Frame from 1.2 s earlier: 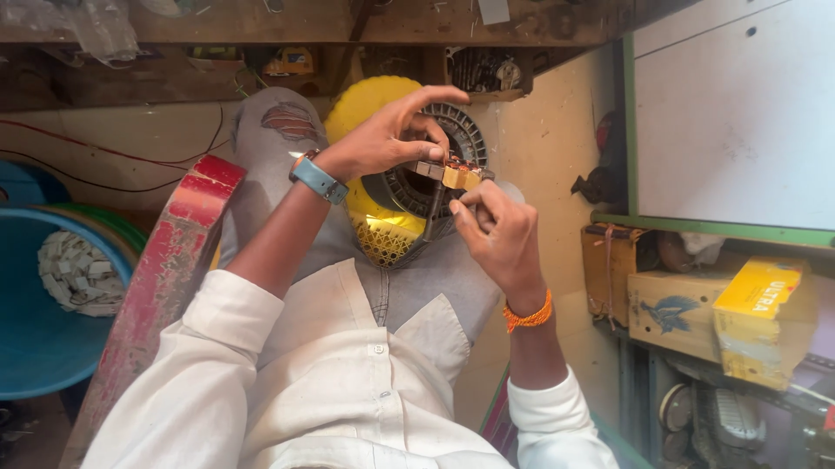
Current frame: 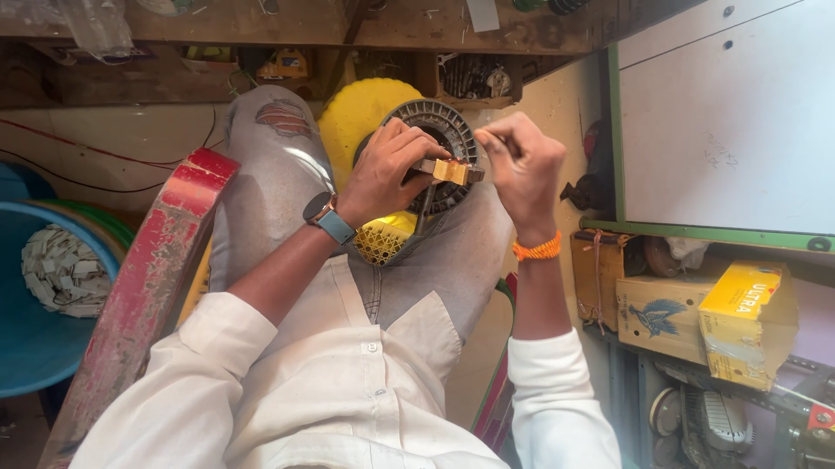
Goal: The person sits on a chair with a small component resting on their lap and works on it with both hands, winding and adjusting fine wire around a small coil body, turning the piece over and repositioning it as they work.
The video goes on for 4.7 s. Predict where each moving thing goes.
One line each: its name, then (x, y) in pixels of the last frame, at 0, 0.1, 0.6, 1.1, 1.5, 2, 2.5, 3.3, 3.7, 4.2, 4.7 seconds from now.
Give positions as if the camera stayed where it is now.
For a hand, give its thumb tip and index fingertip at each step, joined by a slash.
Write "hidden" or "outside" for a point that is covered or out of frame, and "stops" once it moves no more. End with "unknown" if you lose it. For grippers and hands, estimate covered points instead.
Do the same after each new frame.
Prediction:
fine copper wire: (467, 143) (455, 136) (456, 134) (438, 119) (452, 123) (434, 190) (449, 217) (460, 103) (453, 110) (450, 152) (413, 228)
left hand: (427, 179)/(444, 157) (428, 178)/(444, 155) (425, 180)/(442, 157) (434, 171)/(447, 103) (449, 138)/(459, 61) (444, 150)/(468, 97) (436, 181)/(450, 154) (436, 189)/(446, 131) (449, 135)/(458, 87) (436, 139)/(461, 81) (441, 188)/(465, 129)
right hand: (478, 130)/(483, 135) (461, 123)/(470, 130) (462, 123)/(476, 126) (443, 111)/(457, 107) (459, 105)/(472, 110) (430, 208)/(442, 212) (460, 236)/(469, 231) (462, 79)/(475, 79) (455, 93)/(458, 85) (456, 152)/(470, 151) (404, 253)/(416, 254)

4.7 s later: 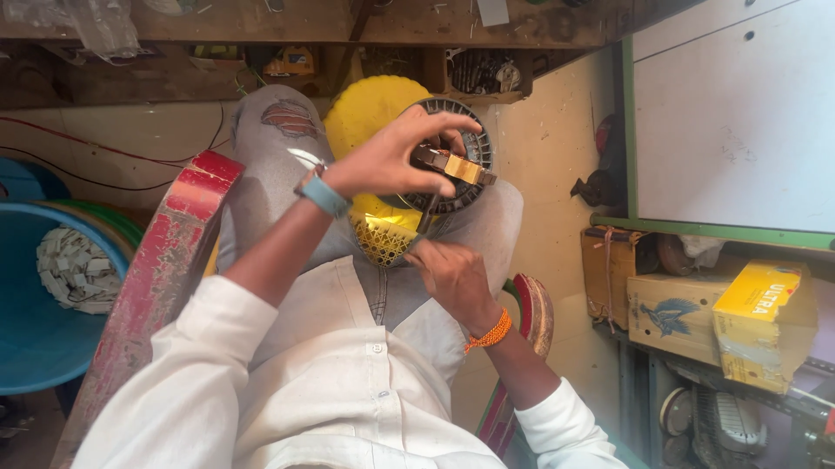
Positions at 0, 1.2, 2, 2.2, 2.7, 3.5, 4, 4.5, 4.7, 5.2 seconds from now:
fine copper wire: (419, 231) (460, 110) (446, 177) (446, 192) (429, 230) (476, 144) (467, 119) (461, 95) (461, 121) (444, 183)
left hand: (447, 192)/(472, 131) (447, 175)/(456, 136) (444, 151)/(475, 87) (447, 153)/(475, 115) (447, 193)/(469, 144) (446, 181)/(449, 156) (443, 184)/(447, 153) (461, 121)/(458, 50) (447, 141)/(477, 73) (448, 146)/(475, 83)
right hand: (409, 256)/(422, 258) (467, 96)/(477, 95) (444, 190)/(456, 194) (442, 206)/(452, 212) (422, 255)/(424, 253) (499, 136)/(496, 141) (473, 95)/(475, 99) (463, 67)/(466, 68) (474, 105)/(476, 103) (443, 196)/(450, 192)

